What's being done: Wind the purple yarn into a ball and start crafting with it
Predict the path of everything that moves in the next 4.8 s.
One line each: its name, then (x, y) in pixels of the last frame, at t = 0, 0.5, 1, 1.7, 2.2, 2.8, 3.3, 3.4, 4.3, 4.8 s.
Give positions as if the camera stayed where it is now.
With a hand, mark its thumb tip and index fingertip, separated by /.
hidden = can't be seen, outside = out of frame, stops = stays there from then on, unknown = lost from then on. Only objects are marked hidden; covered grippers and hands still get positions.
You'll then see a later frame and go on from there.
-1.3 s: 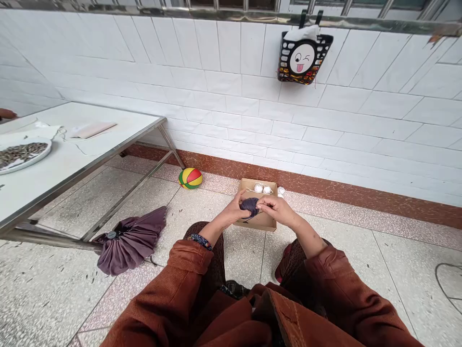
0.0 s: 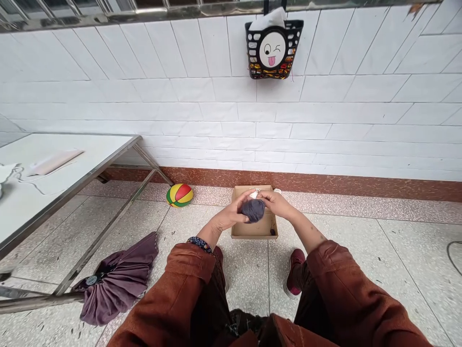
purple yarn ball: (253, 209) (245, 204) (243, 204) (241, 204) (258, 223) (239, 203) (256, 226) (255, 220) (254, 221) (238, 199)
left hand: (250, 221)/(256, 192) (248, 210)/(247, 193) unknown
right hand: (256, 199)/(258, 205) (256, 217)/(256, 221) (254, 206)/(255, 211) (255, 213)/(256, 218) (253, 209)/(253, 211) (251, 217)/(254, 222) (254, 208)/(256, 212) (256, 206)/(257, 211) (252, 207)/(254, 212) (250, 212)/(252, 218)

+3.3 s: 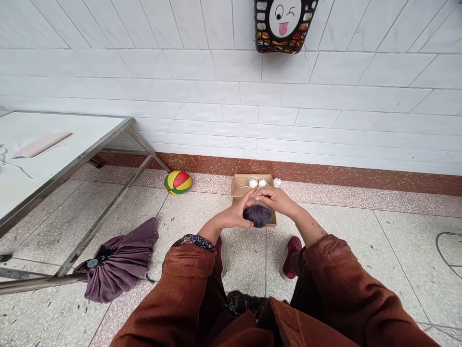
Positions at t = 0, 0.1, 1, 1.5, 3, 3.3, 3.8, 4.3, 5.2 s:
purple yarn ball: (257, 215) (256, 210) (254, 210) (239, 187) (247, 198) (254, 214) (238, 190) (240, 191) (242, 192)
left hand: (254, 227)/(259, 188) (252, 220)/(256, 185) (251, 221)/(255, 187) (239, 195)/(240, 182) (250, 206)/(252, 189) (251, 221)/(262, 196) (240, 195)/(241, 179) unknown

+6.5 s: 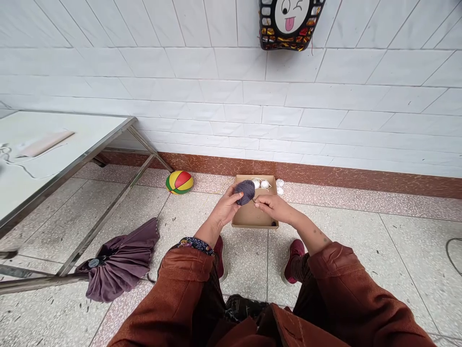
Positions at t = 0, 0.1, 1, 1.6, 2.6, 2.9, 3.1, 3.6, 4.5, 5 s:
purple yarn ball: (244, 192) (245, 194) (242, 192) (258, 214) (259, 211) (248, 198) (246, 193) (256, 211) (252, 206) (245, 196)
left hand: (244, 194)/(244, 184) (247, 197)/(244, 185) (242, 198)/(242, 183) (254, 222)/(261, 192) (255, 219)/(260, 191) (246, 206)/(252, 189) (244, 200)/(247, 185) (254, 215)/(260, 191) (255, 212)/(254, 190) (244, 201)/(248, 187)
right hand: (255, 205)/(255, 210) (255, 206)/(254, 210) (256, 198)/(256, 203) (258, 198)/(259, 202) (260, 194)/(261, 197) (257, 199)/(259, 205) (254, 204)/(257, 209) (259, 192)/(259, 197) (258, 196)/(257, 202) (257, 198)/(259, 203)

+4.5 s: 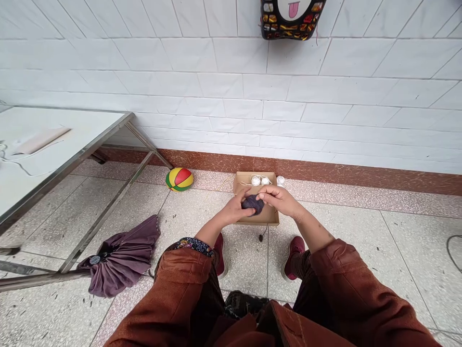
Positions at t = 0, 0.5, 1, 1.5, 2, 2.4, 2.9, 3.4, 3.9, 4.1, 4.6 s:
purple yarn ball: (252, 204) (245, 194) (247, 200) (253, 203) (245, 192) (246, 196) (250, 201) (243, 196) (248, 199) (244, 193) (254, 206)
left hand: (255, 211)/(254, 188) (244, 200)/(248, 185) (252, 206)/(251, 189) (250, 215)/(255, 185) (241, 195)/(243, 179) (251, 204)/(245, 181) (247, 211)/(254, 188) (248, 205)/(244, 184) (248, 211)/(251, 186) (243, 203)/(244, 182) (254, 219)/(258, 189)
right hand: (259, 195)/(257, 201) (258, 196)/(259, 202) (255, 202)/(254, 205) (260, 190)/(262, 196) (254, 198)/(255, 203) (254, 205)/(254, 210) (259, 192)/(262, 199) (253, 206)/(253, 209) (258, 194)/(261, 199) (254, 198)/(258, 204) (255, 197)/(256, 201)

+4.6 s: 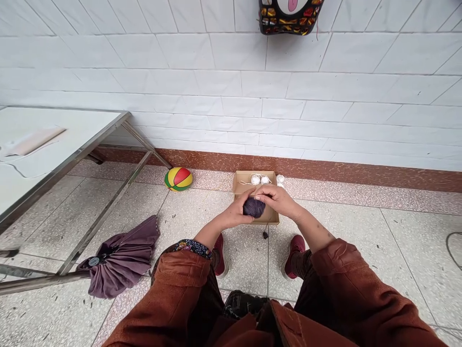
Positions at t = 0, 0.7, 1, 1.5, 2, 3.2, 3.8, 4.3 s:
purple yarn ball: (253, 206) (245, 190) (258, 204) (246, 191) (249, 201) (246, 193) stops
left hand: (254, 219)/(258, 188) (251, 194)/(245, 180) (257, 215)/(257, 184) (243, 202)/(248, 178) (250, 212)/(250, 185) (253, 202)/(245, 183) (248, 205)/(250, 182) (252, 204)/(249, 182)

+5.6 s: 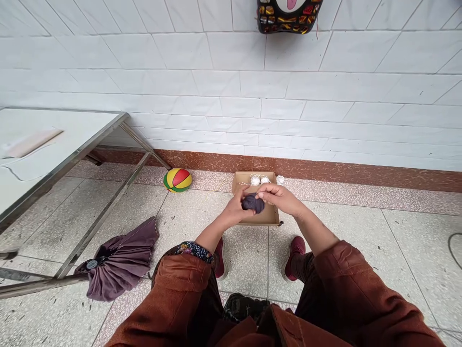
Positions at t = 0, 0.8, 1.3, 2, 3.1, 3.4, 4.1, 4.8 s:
purple yarn ball: (253, 203) (247, 190) (249, 191) (260, 209) (251, 203) (241, 192) (244, 193) (256, 206)
left hand: (256, 211)/(253, 187) (251, 199)/(247, 181) (248, 200)/(251, 180) (256, 221)/(260, 185) (251, 215)/(254, 184) (247, 200)/(244, 183) (246, 204)/(247, 182) (256, 220)/(255, 183)
right hand: (258, 195)/(258, 200) (258, 203)/(258, 207) (260, 191)/(261, 197) (265, 186)/(264, 189) (257, 190)/(260, 196) (253, 201)/(255, 205) (257, 193)/(260, 198) (258, 191)/(260, 195)

